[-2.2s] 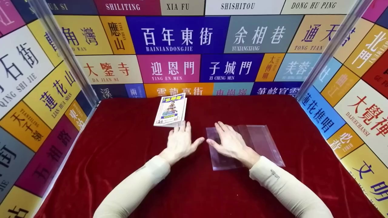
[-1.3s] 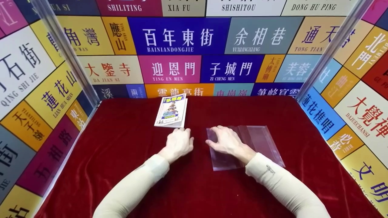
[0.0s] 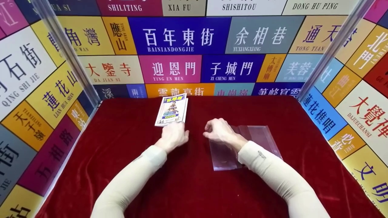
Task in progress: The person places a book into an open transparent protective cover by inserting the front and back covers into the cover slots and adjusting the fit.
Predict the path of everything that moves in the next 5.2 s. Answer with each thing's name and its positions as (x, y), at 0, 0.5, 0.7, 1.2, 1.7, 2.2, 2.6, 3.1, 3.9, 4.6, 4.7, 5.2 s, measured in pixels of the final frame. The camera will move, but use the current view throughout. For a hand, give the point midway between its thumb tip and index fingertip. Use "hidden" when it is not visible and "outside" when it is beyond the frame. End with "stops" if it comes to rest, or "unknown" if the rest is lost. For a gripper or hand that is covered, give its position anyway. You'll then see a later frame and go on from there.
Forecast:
left hand: (188, 128) (184, 120) (182, 117) (178, 115) (173, 113) stops
right hand: (209, 130) (206, 124) (205, 122) (203, 119) (199, 115) (196, 112) (194, 111) (192, 113) (190, 116) stops

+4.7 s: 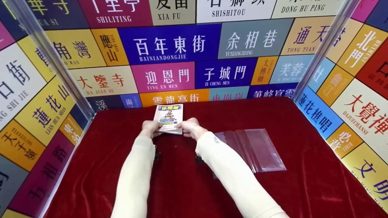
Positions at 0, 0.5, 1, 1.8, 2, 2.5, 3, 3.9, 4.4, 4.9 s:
white illustrated paperback book: (169, 119) (169, 118) (169, 120) (170, 120) (170, 122) (172, 123) (174, 123) (185, 123) (190, 123) (193, 124)
left hand: (167, 122) (167, 122) (166, 124) (165, 121) (166, 123) (168, 124) (171, 125) (180, 125) (184, 125) (186, 127)
right hand: (183, 123) (184, 123) (183, 122) (184, 123) (185, 124) (187, 124) (189, 122) (198, 120) (203, 119) (206, 120)

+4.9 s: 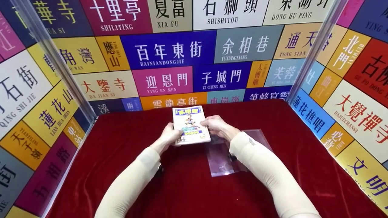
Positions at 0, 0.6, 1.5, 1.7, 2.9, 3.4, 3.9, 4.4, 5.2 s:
white illustrated paperback book: (191, 125) (194, 125) (199, 126) (201, 126) (211, 128) (216, 130) (221, 131) (225, 131) (232, 131)
left hand: (184, 128) (188, 128) (193, 128) (194, 129) (203, 131) (207, 134) (212, 135) (216, 135) (223, 136)
right hand: (203, 121) (207, 121) (212, 122) (214, 123) (224, 125) (228, 126) (233, 128) (237, 128) (244, 126)

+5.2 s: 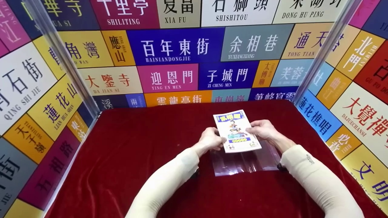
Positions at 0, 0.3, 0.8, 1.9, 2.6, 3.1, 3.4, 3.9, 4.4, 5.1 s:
white illustrated paperback book: (236, 131) (240, 133) (246, 135) (257, 142) (257, 146) (258, 149) stops
left hand: (228, 135) (230, 137) (235, 138) (243, 145) (245, 149) (251, 156) (256, 157) (258, 155) unknown
right hand: (249, 126) (253, 128) (259, 130) (270, 135) (270, 141) (274, 145) stops

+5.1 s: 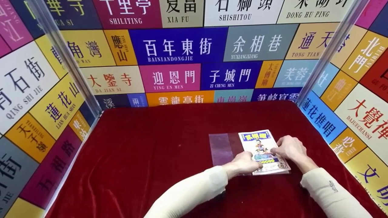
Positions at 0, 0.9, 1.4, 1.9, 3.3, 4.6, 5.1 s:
left hand: (262, 161) (261, 163) (261, 155) (264, 140) (247, 147) (242, 151) (238, 152)
right hand: (278, 146) (275, 140) (271, 135) (263, 132) (244, 141) (241, 145) (241, 148)

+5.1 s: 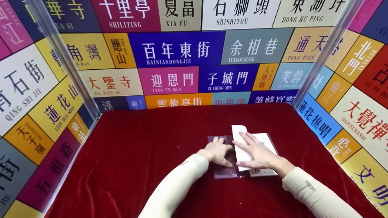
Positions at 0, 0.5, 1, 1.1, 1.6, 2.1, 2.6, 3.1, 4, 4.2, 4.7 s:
left hand: (236, 154) (232, 155) (233, 156) (234, 156) (233, 156) (230, 157) (231, 149) (229, 150) (230, 144) (231, 146) (233, 148)

